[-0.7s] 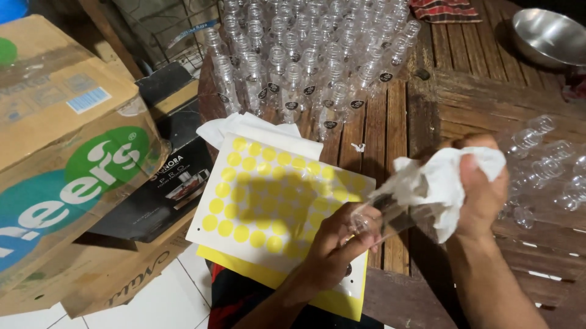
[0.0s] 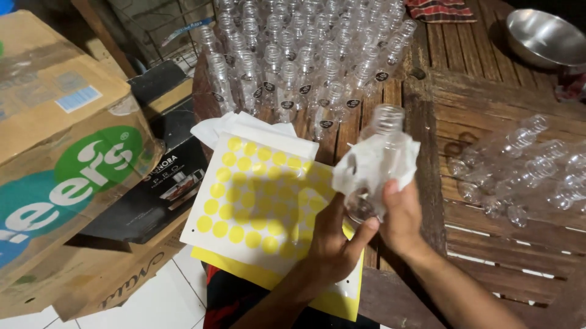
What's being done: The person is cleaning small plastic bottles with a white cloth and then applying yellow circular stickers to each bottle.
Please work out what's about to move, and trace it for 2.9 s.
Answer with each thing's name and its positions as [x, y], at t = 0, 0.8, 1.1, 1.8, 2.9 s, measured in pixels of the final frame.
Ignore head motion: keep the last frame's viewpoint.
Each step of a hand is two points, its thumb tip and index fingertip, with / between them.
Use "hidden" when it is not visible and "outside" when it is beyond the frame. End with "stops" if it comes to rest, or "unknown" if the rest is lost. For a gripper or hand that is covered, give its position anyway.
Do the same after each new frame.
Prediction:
clear plastic bottle: [375, 164] [375, 167] [344, 176] [370, 171] [413, 120]
white cloth: [374, 164] [378, 174] [354, 189] [419, 162] [421, 139]
left hand: [374, 219]/[369, 195] [376, 224]/[355, 186] [342, 178]/[324, 138] [334, 178]/[325, 158] [342, 185]/[342, 167]
right hand: [396, 187]/[387, 150] [365, 182]/[372, 147] [332, 202]/[345, 155] [424, 151]/[415, 139] [398, 140]/[422, 105]

